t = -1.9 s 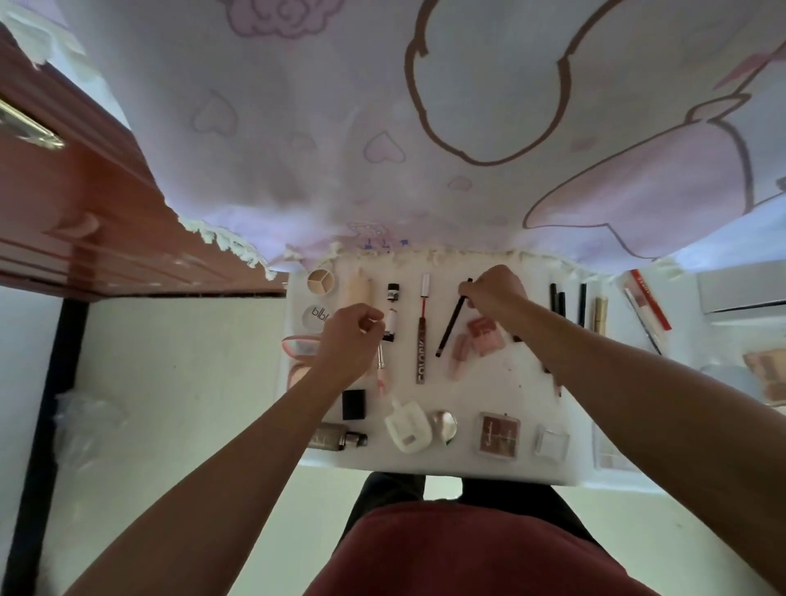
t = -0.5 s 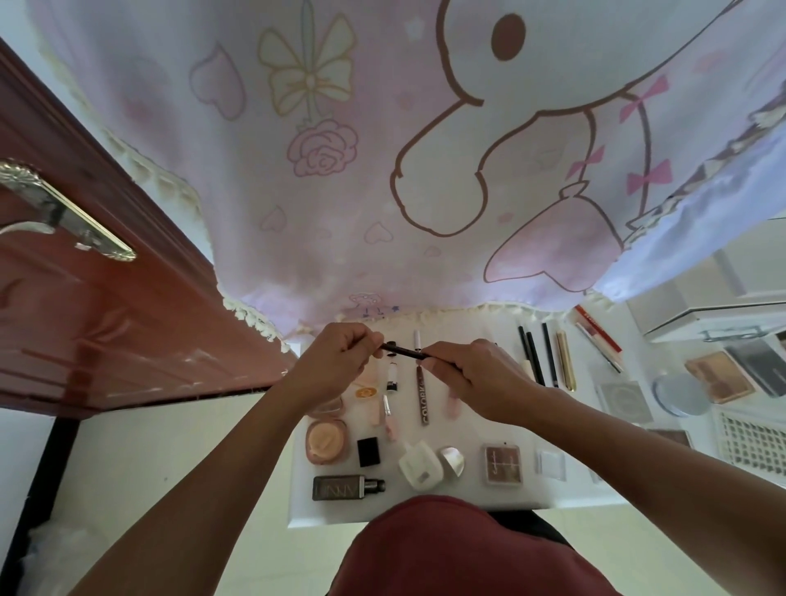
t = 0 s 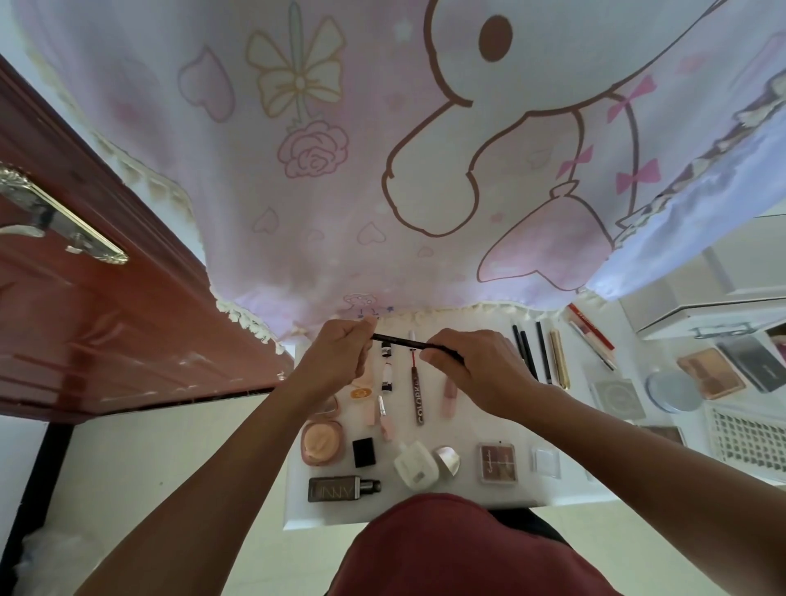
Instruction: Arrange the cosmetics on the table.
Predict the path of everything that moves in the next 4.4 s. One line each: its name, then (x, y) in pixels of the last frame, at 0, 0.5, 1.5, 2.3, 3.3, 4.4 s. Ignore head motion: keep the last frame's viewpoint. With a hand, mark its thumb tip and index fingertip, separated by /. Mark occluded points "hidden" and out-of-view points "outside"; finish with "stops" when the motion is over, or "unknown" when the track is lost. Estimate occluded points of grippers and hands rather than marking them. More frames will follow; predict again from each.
thin black makeup pencil: (402, 343) (403, 341) (428, 362) (444, 356) (428, 361) (436, 379)
slim black pencil cap: (447, 351) (452, 344) (456, 351) (447, 331) (432, 338) (434, 333)
pink lip gloss bottle: (451, 388) (451, 388) (451, 388) (451, 388) (451, 388) (445, 366)
pink lip gloss applicator cap: (447, 409) (447, 409) (447, 409) (447, 409) (447, 409) (429, 378)
left hand: (371, 316)/(356, 351) (364, 317)/(351, 354) (393, 373)/(395, 379) (435, 390)/(433, 403) (431, 394)/(423, 399) (416, 382)/(408, 376)
right hand: (426, 345)/(426, 352) (434, 346)/(438, 343) (462, 347)/(456, 351) (443, 331)/(446, 327) (425, 333)/(435, 326) (449, 358)/(442, 363)

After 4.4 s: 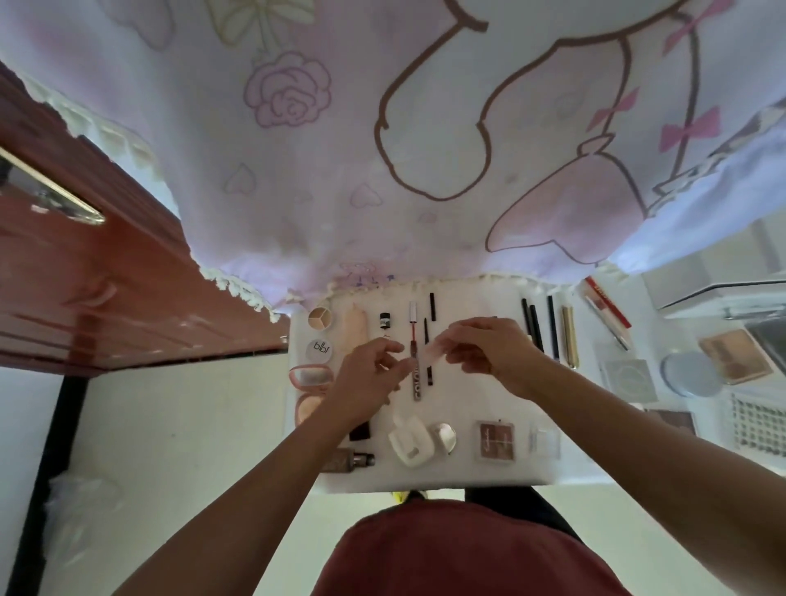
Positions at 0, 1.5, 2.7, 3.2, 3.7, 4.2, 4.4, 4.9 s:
pink lip gloss bottle: (445, 344) (453, 348) (451, 349) (446, 346) (464, 352) (485, 345) (496, 340) (506, 338)
pink lip gloss applicator cap: (427, 355) (421, 343) (423, 342) (418, 338) (433, 335) (455, 330) (462, 324) (447, 302)
left hand: (412, 360)/(405, 352) (416, 345)/(418, 337) (419, 346)/(420, 334) (420, 339)/(415, 333) (431, 336)/(432, 328) (449, 325)/(453, 325) (453, 318)/(460, 320) (432, 295)/(441, 291)
right hand: (449, 335)/(442, 340) (459, 352)/(452, 339) (454, 340)/(442, 348) (449, 348)/(446, 338) (474, 338)/(459, 351) (480, 357)/(474, 340) (485, 349)/(479, 332) (505, 349)/(499, 338)

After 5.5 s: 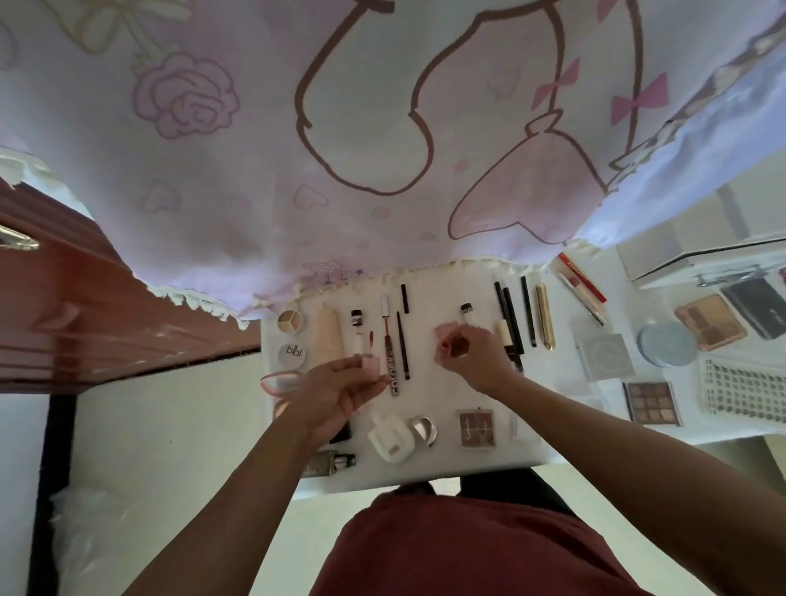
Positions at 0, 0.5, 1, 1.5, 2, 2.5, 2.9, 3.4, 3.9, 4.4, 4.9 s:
pink lip gloss bottle: (456, 348) (421, 351) stops
pink lip gloss applicator cap: (371, 362) (364, 402) (403, 395) (419, 391) stops
pink square blush compact: (445, 335) (445, 335) (445, 335) (445, 335) (446, 338) (465, 319) (443, 317) (385, 328) (378, 331) (378, 337) (368, 329)
left hand: (375, 375)/(379, 365) (369, 413)/(366, 401) (409, 396)/(402, 398) (415, 392)/(408, 391) (417, 396)/(400, 381) (395, 376)/(390, 369) (410, 333)/(403, 309) (376, 337)/(373, 310) (392, 349)/(369, 300) (366, 342)/(368, 317) (363, 340)/(365, 296)
right hand: (437, 355)/(442, 348) (424, 359)/(422, 344) (458, 375)/(459, 360) (484, 378)/(484, 367) (456, 339)/(446, 321) (468, 323)/(482, 329) (457, 304)/(454, 314) (413, 317)/(401, 321) (410, 324)/(408, 332) (403, 346)/(394, 322) (386, 349)/(392, 316)

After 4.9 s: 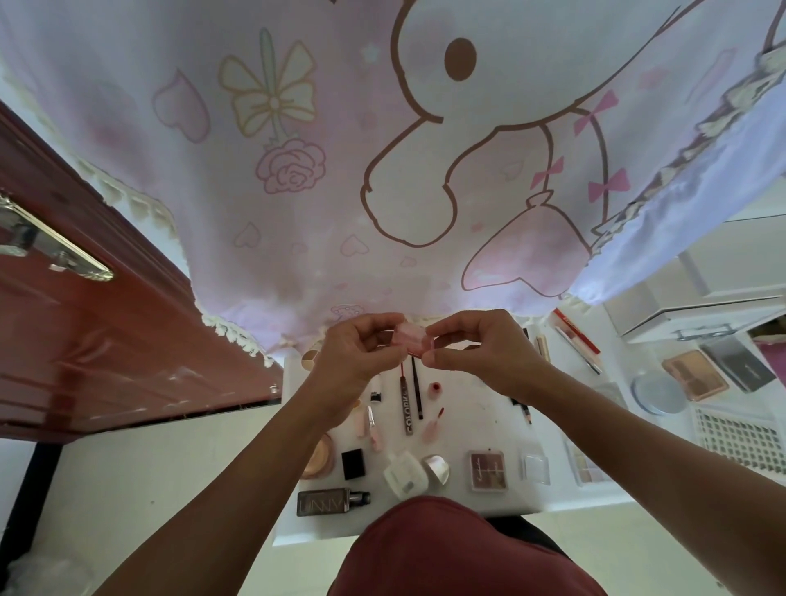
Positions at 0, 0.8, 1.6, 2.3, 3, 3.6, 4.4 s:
pink square blush compact: (413, 338) (415, 344) (459, 356) (445, 353) stops
white lip tint tube with black base: (483, 369) (483, 369) (483, 369) (483, 369) (477, 327) (466, 356) (443, 376)
black and white lip tint applicator cap: (476, 353) (476, 353) (476, 353) (476, 353) (458, 325) (441, 350) (415, 366)
left hand: (404, 353)/(404, 320) (407, 365)/(405, 318) (426, 385)/(429, 369) (416, 368)/(421, 361) (413, 354)/(416, 347) (433, 358)/(437, 346) (408, 373)/(414, 363)
right hand: (423, 360)/(426, 336) (443, 326)/(435, 322) (481, 322)/(475, 325) (469, 327)/(468, 321) (478, 326)/(480, 330) (467, 344)/(469, 368) (441, 363)/(436, 378)

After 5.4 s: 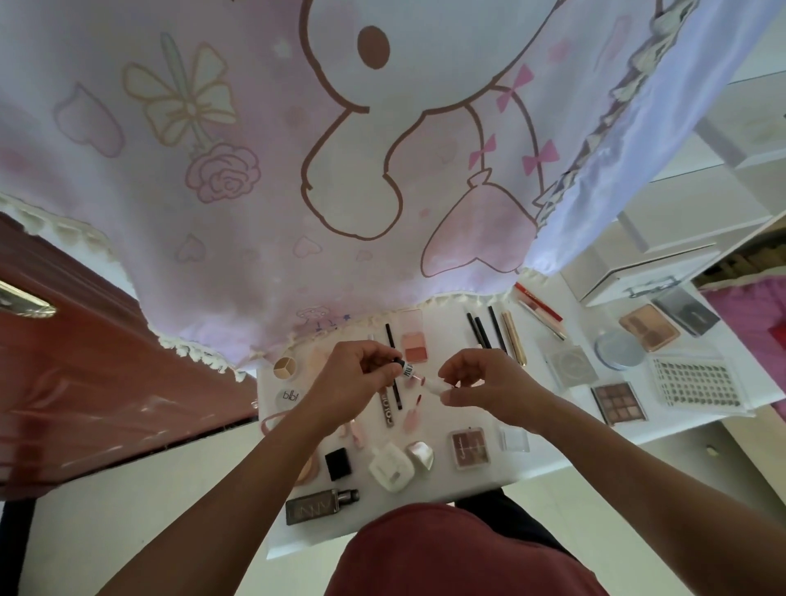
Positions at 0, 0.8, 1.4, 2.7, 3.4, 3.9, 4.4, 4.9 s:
white lip tint tube with black base: (438, 387) (481, 363) (480, 352) (456, 390) stops
black and white lip tint applicator cap: (404, 367) (438, 341) (449, 341) (440, 366) stops
cream lip gloss tube: (481, 355) (481, 355) (481, 355) (481, 355) (479, 354) (499, 336) (497, 334) (484, 317)
black lip gloss applicator cap: hidden hidden hidden hidden hidden (521, 331) (524, 327) (512, 309)
left hand: (398, 368)/(403, 359) (433, 344)/(435, 336) (446, 339)/(448, 332) (416, 337)/(424, 335) (409, 351)/(414, 344) (452, 346)/(455, 345) (500, 336)/(493, 329) (486, 318)/(482, 312)
right hand: (445, 404)/(443, 381) (481, 372)/(478, 362) (478, 355)/(470, 346) (471, 372)/(477, 370) (478, 360)/(492, 355) (510, 326)/(500, 336) (508, 311)/(505, 334) (510, 296)/(505, 309)

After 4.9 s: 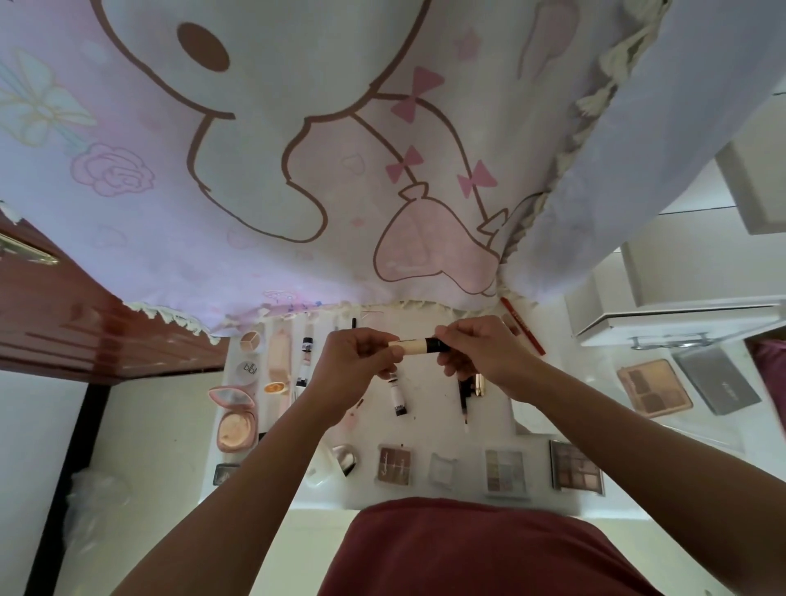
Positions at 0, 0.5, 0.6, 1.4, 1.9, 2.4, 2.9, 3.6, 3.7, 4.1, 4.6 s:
cream lip gloss tube: (408, 347) (411, 359) (410, 359) (409, 361) (421, 378) (428, 400) (410, 373) (417, 360) stops
black lip gloss applicator cap: (437, 345) (439, 357) (438, 358) (452, 354) (452, 339) (433, 333) (436, 337) (444, 330) (443, 330) (438, 331) (421, 332)
left hand: (397, 351)/(398, 343) (400, 364)/(400, 354) (400, 364)/(398, 355) (396, 371)/(395, 362) (417, 399)/(415, 388) (417, 400)/(413, 399) (403, 385)/(405, 386) (418, 375)/(413, 371) (418, 375)/(411, 370) (425, 375)/(417, 366) (417, 375)/(414, 379)
right hand: (437, 330)/(431, 343) (438, 360)/(435, 351) (434, 352)/(431, 353) (447, 346)/(442, 348) (445, 345)/(445, 334) (425, 336)/(429, 331) (433, 336)/(431, 341) (439, 325)/(441, 329) (438, 327)/(441, 329) (430, 333)/(435, 329) (416, 338)/(421, 328)

